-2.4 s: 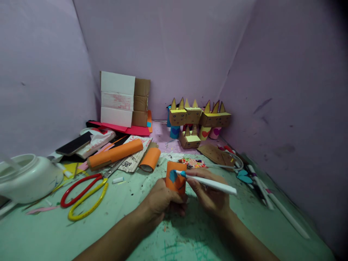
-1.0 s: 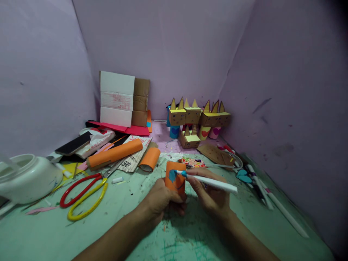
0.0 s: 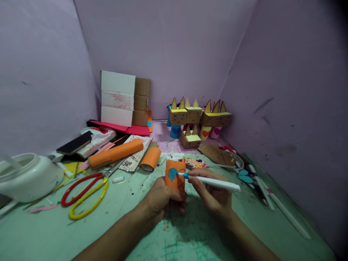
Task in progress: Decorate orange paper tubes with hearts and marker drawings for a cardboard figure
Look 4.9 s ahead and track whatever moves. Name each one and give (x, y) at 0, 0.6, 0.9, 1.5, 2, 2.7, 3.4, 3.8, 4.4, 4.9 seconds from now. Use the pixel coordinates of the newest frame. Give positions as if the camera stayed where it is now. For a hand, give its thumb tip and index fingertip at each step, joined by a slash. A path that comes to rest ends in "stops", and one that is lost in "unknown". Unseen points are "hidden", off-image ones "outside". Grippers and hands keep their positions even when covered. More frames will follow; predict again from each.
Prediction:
right hand: (191, 178)/(187, 177) (190, 179)/(186, 178) (188, 183)/(184, 183) (188, 183)/(184, 184) (188, 183)/(184, 183) (191, 177)/(188, 176) (190, 179)/(186, 178) (195, 178)/(191, 177) (191, 178)/(188, 176) (189, 183)/(186, 184)

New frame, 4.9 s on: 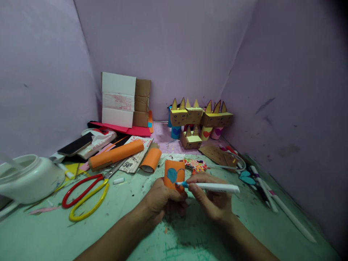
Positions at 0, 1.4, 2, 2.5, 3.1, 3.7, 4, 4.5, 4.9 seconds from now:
right hand: (190, 184)/(187, 186) (190, 185)/(186, 187) (191, 183)/(187, 184) (193, 178)/(190, 178) (191, 183)/(188, 187) (190, 184)/(185, 186) (192, 184)/(188, 189) (194, 177)/(190, 178) (193, 180)/(189, 181)

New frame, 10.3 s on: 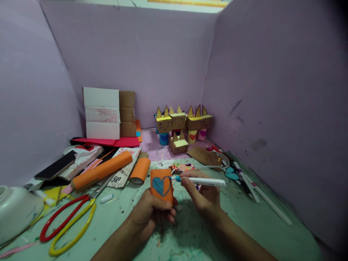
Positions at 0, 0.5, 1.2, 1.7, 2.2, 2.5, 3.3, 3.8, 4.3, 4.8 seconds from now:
white marker with blue tip: (198, 181) (199, 181) (196, 183) (203, 181) (196, 182) (194, 182) (193, 184) (193, 184) (191, 189) (191, 189)
right hand: (183, 178)/(180, 180) (182, 178)/(180, 179) (181, 180)/(178, 181) (185, 178)/(182, 179) (181, 179)/(178, 179) (180, 181)/(177, 181) (179, 183)/(175, 185) (178, 184)/(175, 186) (176, 190)/(173, 195) (176, 189)/(174, 194)

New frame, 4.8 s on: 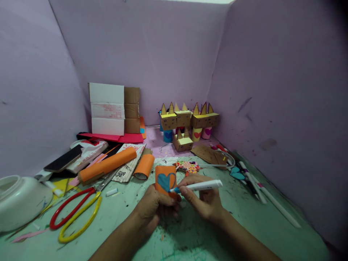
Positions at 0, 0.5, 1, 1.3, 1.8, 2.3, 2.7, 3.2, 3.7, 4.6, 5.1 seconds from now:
white marker with blue tip: (197, 186) (200, 180) (198, 183) (199, 181) (196, 188) (194, 190) (198, 185) (201, 179) (201, 181) (204, 179) (199, 184)
right hand: (181, 186)/(179, 191) (184, 179)/(180, 179) (182, 182)/(179, 183) (184, 179)/(180, 179) (180, 188)/(176, 188) (179, 191)/(174, 192) (182, 184)/(178, 186) (186, 177)/(183, 178) (185, 178)/(182, 178) (188, 176)/(185, 176) (183, 182)/(180, 185)

